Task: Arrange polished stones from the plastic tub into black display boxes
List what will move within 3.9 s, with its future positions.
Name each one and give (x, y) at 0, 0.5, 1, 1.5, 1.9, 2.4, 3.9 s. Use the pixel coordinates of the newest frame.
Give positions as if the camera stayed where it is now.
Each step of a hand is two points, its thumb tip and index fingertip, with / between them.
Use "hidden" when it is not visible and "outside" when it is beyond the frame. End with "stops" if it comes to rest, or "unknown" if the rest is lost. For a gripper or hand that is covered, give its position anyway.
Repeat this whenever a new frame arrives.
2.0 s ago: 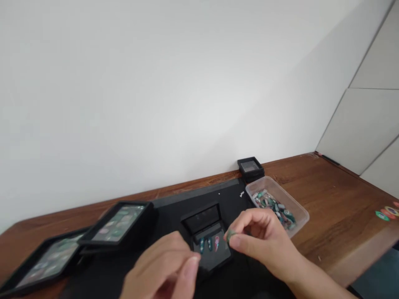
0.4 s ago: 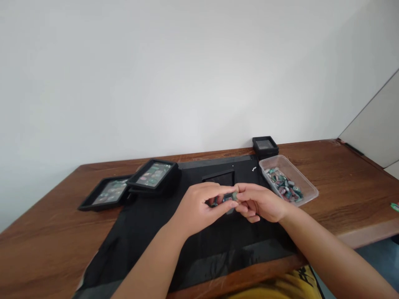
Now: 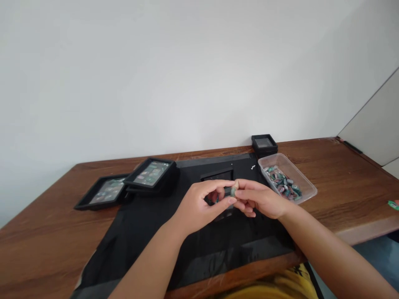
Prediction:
left hand: (233, 194)/(236, 185) (235, 194)/(237, 187) (233, 189)/(237, 185) (229, 187)/(233, 185) (231, 190)/(237, 187) (237, 197)/(240, 199) (237, 196)/(245, 194)
right hand: (231, 193)/(237, 197) (233, 194)/(238, 198) (233, 187)/(238, 194) (228, 198)/(228, 196) (229, 193)/(231, 186) (230, 197)/(230, 188) (233, 198)/(230, 190)

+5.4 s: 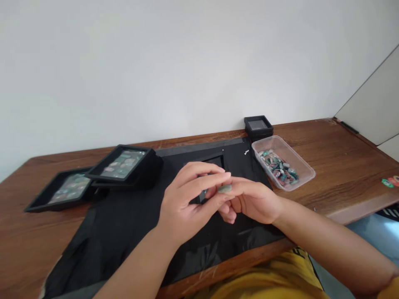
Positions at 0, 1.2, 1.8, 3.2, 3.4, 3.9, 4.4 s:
pale green polished stone: (225, 189) (228, 187) (224, 180) hidden hidden hidden (222, 181)
left hand: (224, 184)/(231, 178) (221, 185)/(229, 189) (220, 177)/(224, 184) (222, 179)/(225, 186) (217, 177)/(223, 185) (220, 177)/(223, 185) (222, 182)/(226, 174)
right hand: (220, 195)/(210, 196) (222, 190)/(218, 199) (220, 164)/(225, 182) (215, 178)/(222, 184) (214, 177)/(221, 186) (217, 181)/(224, 176) (220, 181)/(221, 165)

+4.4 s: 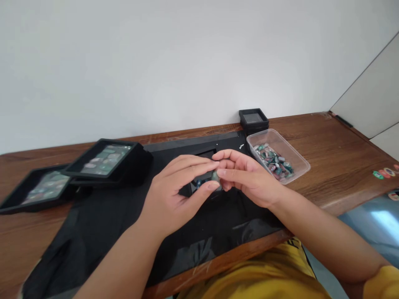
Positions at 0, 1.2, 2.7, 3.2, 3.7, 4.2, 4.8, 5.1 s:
pale green polished stone: (215, 176) (220, 181) (214, 185) (215, 183) (215, 182) (215, 183) stops
left hand: (215, 177)/(219, 168) (222, 183)/(222, 174) (215, 185)/(216, 182) (213, 185)/(212, 187) (213, 183)/(211, 188) (214, 175)/(215, 182) (206, 177)/(192, 184) (199, 189)/(198, 181)
right hand: (212, 176)/(214, 159) (219, 182)/(213, 160) (216, 165)/(219, 155) (209, 178)/(211, 172) (221, 187)/(216, 180) (217, 179)/(212, 173) (211, 185)/(208, 176) (211, 191)/(208, 185)

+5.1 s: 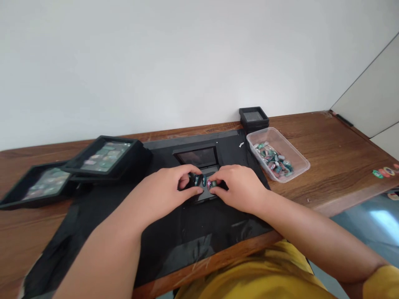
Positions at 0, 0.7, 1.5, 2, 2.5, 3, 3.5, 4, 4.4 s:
pale green polished stone: (214, 184) (211, 181) (212, 182) (213, 182) (212, 180) (213, 180) (213, 176) stops
pink patterned stone: (209, 184) (207, 181) (207, 182) (207, 182) (207, 181) (207, 181) (207, 176) stops
left hand: (199, 187)/(197, 179) (204, 183)/(200, 180) (197, 187)/(196, 177) (197, 187)/(197, 178) (196, 184)/(196, 177) (201, 184)/(197, 176) (199, 182)/(197, 175) (203, 180)/(198, 176) (203, 181)/(198, 173)
right hand: (211, 189)/(208, 183) (206, 185)/(206, 180) (206, 190)/(207, 181) (210, 187)/(209, 181) (205, 188)/(206, 177) (205, 186)/(205, 179) (206, 181)/(206, 173) (211, 179)/(211, 171) (212, 180)/(218, 178)

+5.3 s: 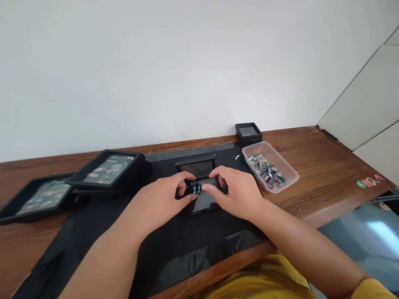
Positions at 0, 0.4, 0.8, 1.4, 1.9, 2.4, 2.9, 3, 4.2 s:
dark green white-speckled stone: hidden hidden hidden (256, 153) (230, 194) (227, 196) (219, 181) (221, 182) (214, 184)
left hand: (194, 193)/(193, 183) (194, 193)/(193, 183) (201, 190)/(196, 184) (207, 186)/(204, 183) (224, 197)/(226, 198) (226, 201)/(218, 213) (217, 188)/(213, 199) (219, 189)/(216, 200) (176, 162)/(176, 176)
right hand: (201, 186)/(209, 178) (263, 154)/(262, 156) (259, 167)/(260, 168) (252, 151)/(252, 153) (233, 197)/(234, 196) (227, 192)/(225, 196) (219, 196)/(216, 178) (218, 195)/(214, 180) (214, 190)/(210, 180)

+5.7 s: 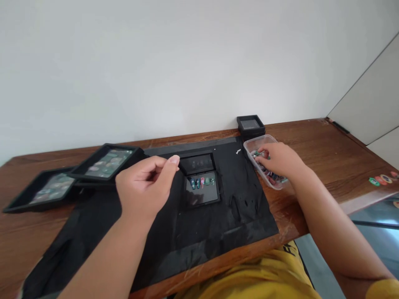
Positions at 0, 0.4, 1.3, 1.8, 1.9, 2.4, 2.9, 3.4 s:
grey-pink polished stone: hidden hidden hidden (221, 186) (219, 182) (216, 177) (216, 178) (213, 177)
left hand: (175, 159)/(176, 173) (176, 160)/(175, 175) (221, 189)/(229, 170) (227, 188)/(224, 171) (225, 186)/(221, 171) (221, 184)/(214, 176) (222, 182)/(213, 179) (221, 182)/(214, 173)
right hand: (259, 157)/(259, 155) (259, 160)/(259, 162) (217, 198)/(211, 197) (221, 188)/(209, 184) (221, 185)/(212, 182) (219, 181)/(213, 178) (220, 180)/(212, 178) (213, 188)/(210, 176)

